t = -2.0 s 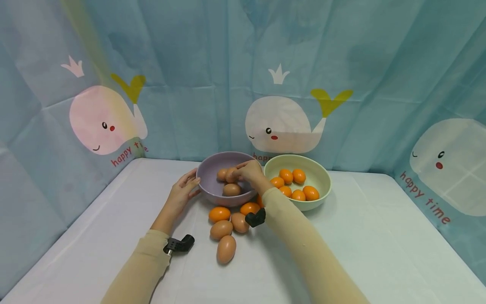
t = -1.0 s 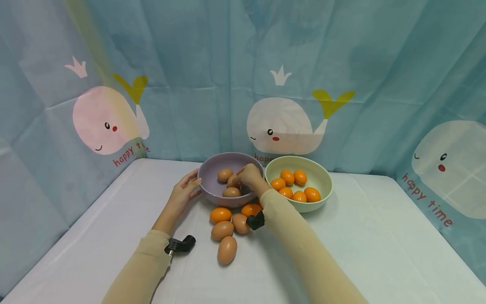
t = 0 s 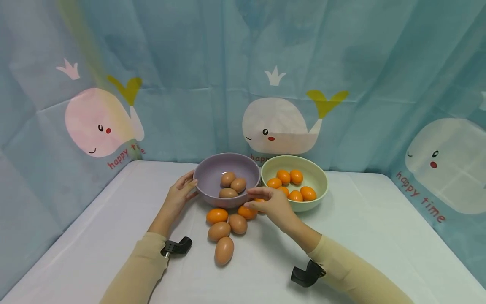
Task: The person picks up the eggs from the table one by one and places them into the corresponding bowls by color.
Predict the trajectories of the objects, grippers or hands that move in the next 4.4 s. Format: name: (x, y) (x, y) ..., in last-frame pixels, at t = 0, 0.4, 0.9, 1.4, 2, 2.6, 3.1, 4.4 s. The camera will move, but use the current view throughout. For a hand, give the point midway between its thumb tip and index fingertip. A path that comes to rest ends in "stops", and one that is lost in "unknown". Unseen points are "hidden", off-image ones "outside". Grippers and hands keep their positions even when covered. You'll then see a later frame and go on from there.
brown egg: (238, 224) (238, 224) (238, 224) (238, 224) (237, 223) (239, 225) (237, 202) (219, 177)
right hand: (241, 198) (239, 213) (238, 219) (236, 224) (234, 226) (237, 227) (236, 203) (216, 177)

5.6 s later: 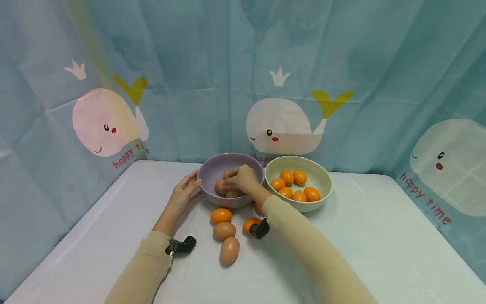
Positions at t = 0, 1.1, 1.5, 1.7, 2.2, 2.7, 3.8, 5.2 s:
orange egg: (251, 226) (251, 226) (251, 226) (251, 226) (251, 226) (259, 227) (274, 199) (294, 178)
right hand: (219, 181) (247, 202) (247, 212) (247, 215) (250, 220) (250, 225) (269, 197) (291, 177)

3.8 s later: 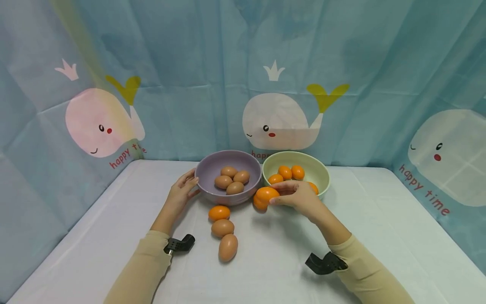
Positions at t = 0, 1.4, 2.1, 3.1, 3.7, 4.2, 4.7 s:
orange egg: (267, 196) (290, 174) (289, 181) stops
right hand: (266, 194) (288, 173) (288, 180) (283, 176) (272, 195) (264, 205) (259, 209)

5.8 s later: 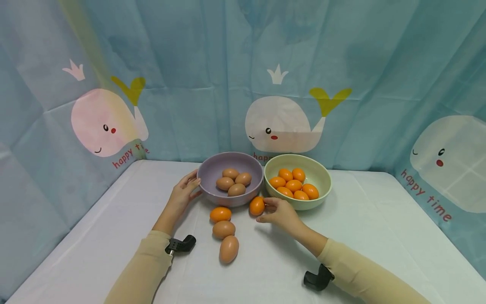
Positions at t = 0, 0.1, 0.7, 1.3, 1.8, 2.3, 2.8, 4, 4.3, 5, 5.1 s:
orange egg: (257, 206) (255, 208) (255, 210) (253, 212) (263, 200) (272, 178) (279, 171) (275, 175) (278, 178) stops
right hand: (255, 211) (253, 212) (250, 210) (249, 213) (260, 200) (271, 178) (276, 170) (272, 172) (273, 171) (256, 188) (254, 192)

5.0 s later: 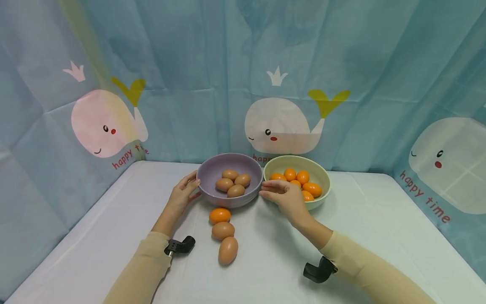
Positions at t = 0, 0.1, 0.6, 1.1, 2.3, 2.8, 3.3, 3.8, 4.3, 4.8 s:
brown egg: (228, 251) (228, 251) (228, 251) (228, 251) (227, 253) (229, 208) (227, 179) (223, 179) (225, 181) (226, 186)
right hand: (256, 189) (254, 193) (245, 209) (231, 230) (222, 250) (224, 205) (222, 175) (218, 174) (220, 177) (220, 184)

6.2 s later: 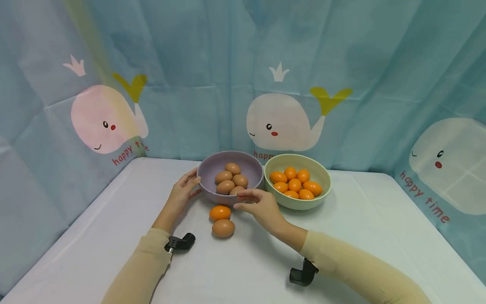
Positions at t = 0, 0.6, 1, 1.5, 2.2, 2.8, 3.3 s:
brown egg: (223, 228) (223, 228) (223, 229) (222, 230) (218, 197) (221, 175) (218, 173)
right hand: (231, 200) (224, 223) (221, 227) (218, 230) (215, 194) (218, 173) (215, 171)

